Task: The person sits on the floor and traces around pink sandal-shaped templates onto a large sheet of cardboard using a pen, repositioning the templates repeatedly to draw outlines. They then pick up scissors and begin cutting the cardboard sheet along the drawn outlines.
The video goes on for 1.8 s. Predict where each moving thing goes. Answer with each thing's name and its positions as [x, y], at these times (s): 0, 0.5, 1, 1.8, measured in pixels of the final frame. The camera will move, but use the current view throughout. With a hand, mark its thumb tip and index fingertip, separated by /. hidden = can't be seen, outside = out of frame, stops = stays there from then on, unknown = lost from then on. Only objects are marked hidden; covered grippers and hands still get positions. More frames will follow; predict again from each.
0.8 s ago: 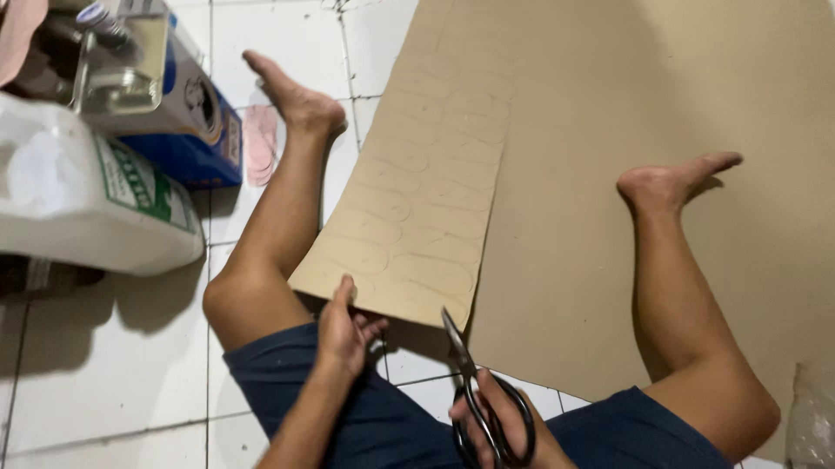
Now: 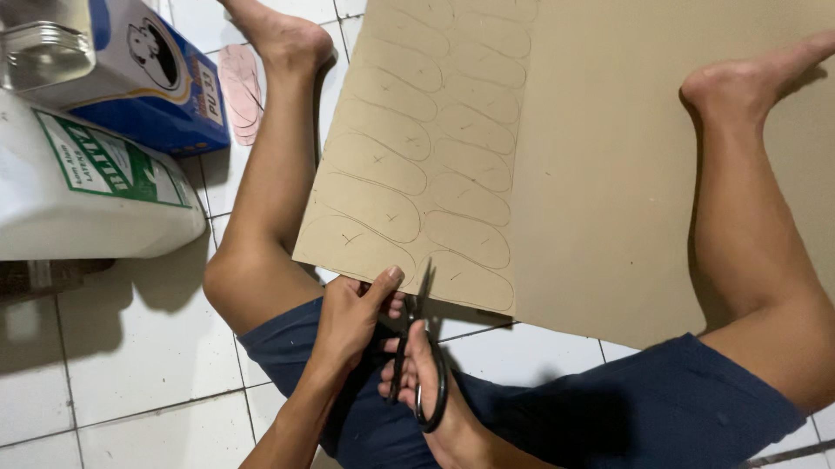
black-handled scissors: [420, 341] [413, 346] [411, 337] [417, 312]
cardboard strip with traced sandal outlines: [425, 146] [425, 163] [422, 169] [421, 179]
left hand: [396, 271]/[401, 290] [396, 278]/[399, 300] [388, 283]/[390, 303] [376, 281]/[386, 293]
right hand: [425, 324]/[385, 353] [408, 333]/[386, 362] [405, 319]/[379, 353] [408, 294]/[394, 336]

